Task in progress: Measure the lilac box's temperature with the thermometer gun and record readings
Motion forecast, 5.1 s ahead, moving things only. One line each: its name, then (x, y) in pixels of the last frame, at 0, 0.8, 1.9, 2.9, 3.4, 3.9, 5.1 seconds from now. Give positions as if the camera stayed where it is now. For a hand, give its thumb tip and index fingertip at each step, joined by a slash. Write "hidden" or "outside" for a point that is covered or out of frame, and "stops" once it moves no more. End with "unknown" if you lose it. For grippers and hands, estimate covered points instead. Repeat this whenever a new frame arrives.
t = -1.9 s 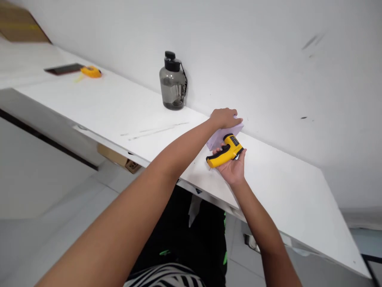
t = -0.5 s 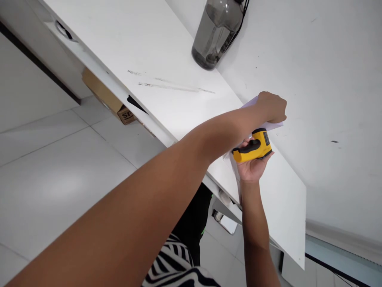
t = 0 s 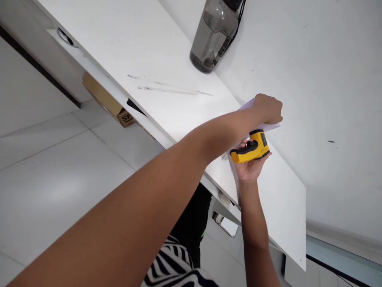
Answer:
yellow and black thermometer gun: (252, 148) (251, 148) (259, 152) (265, 153) (256, 153) (265, 155) (276, 217)
left hand: (280, 119)/(275, 117) (281, 118)/(273, 114) (279, 119)/(272, 112) (280, 118)/(267, 111) (279, 116)/(268, 109) (286, 118)/(287, 107) (257, 202)/(265, 212)
right hand: (270, 146)/(254, 141) (272, 147)/(255, 141) (277, 150)/(264, 144) (282, 162)/(273, 150) (270, 161)/(264, 152) (282, 161)/(271, 150) (249, 147)/(247, 147)

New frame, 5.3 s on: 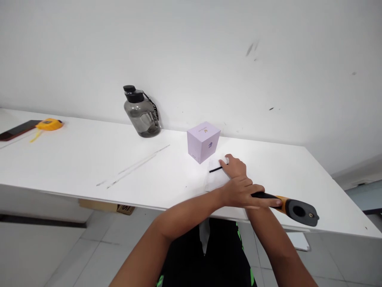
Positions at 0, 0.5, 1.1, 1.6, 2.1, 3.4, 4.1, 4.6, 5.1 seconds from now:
yellow and black thermometer gun: (285, 206) (288, 209) (283, 198) (281, 194) (279, 189) (277, 187) (280, 190) (261, 168) (236, 147)
black pen: (217, 168) (212, 155) (228, 162) (228, 162) (228, 162) (230, 161) (231, 161) (238, 160) hidden
left hand: (261, 203)/(274, 206) (263, 208)/(275, 205) (261, 202)/(271, 196) (263, 200)/(272, 190) (261, 196)/(270, 186) (262, 199)/(263, 184) (262, 199)/(264, 187) (258, 185)/(249, 167) (240, 161)/(227, 150)
right hand: (221, 161)/(224, 158) (221, 158)/(218, 153) (215, 157)/(216, 166) (216, 159)/(217, 167) (216, 161)/(219, 168) (217, 159)/(218, 167) (218, 159)/(220, 167) (230, 153)/(226, 156) unknown

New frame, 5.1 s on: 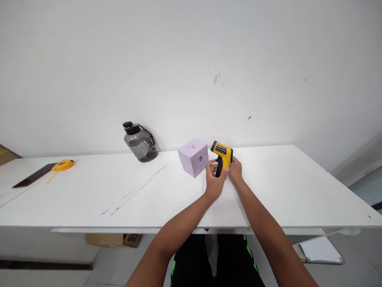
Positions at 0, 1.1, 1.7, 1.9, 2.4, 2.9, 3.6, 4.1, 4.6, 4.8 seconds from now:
yellow and black thermometer gun: (223, 157) (220, 166) (221, 172) (221, 170) (222, 169) (220, 168) (219, 171) (216, 170) (214, 168) (214, 165)
left hand: (228, 168)/(216, 161) (233, 172)/(216, 161) (232, 171)/(222, 166) (232, 173)/(223, 165) (214, 158)/(230, 168) (212, 159)/(230, 169) (214, 167)/(226, 171) (210, 164)/(222, 169) (209, 163)/(223, 164) (208, 162)/(222, 162)

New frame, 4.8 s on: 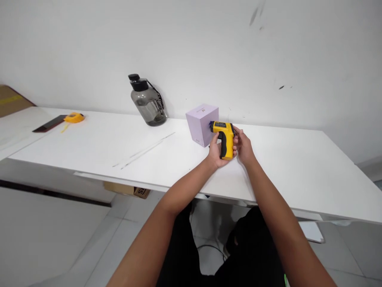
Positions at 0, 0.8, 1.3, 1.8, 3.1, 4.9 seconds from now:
left hand: (219, 133)/(235, 135) (217, 131)/(233, 140) (213, 132)/(231, 142) (213, 133)/(229, 141) (214, 130)/(230, 143) (218, 129)/(233, 141)
right hand: (240, 127)/(231, 126) (234, 133)/(234, 128) (231, 132)/(230, 129) (230, 132)/(230, 129) (229, 132)/(228, 129) (232, 131)/(230, 128)

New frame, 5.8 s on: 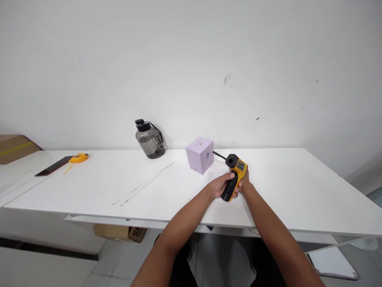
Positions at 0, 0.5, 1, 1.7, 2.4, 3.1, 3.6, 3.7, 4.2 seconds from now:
yellow and black thermometer gun: (235, 175) (245, 198) (243, 202) (243, 202) (243, 202) (189, 181) (191, 178) (180, 193) (188, 183)
black pen: (217, 173) (228, 174) (225, 174) (225, 173) (226, 173) (227, 170) (228, 171) (231, 171) (243, 170)
left hand: (234, 175)/(242, 179) (246, 204)/(250, 208) (243, 214)/(246, 213) (246, 210)/(247, 214) (246, 212)/(247, 213) (195, 189)/(181, 182) (196, 182)/(184, 172) (209, 181)/(199, 171) (236, 179)/(233, 184)

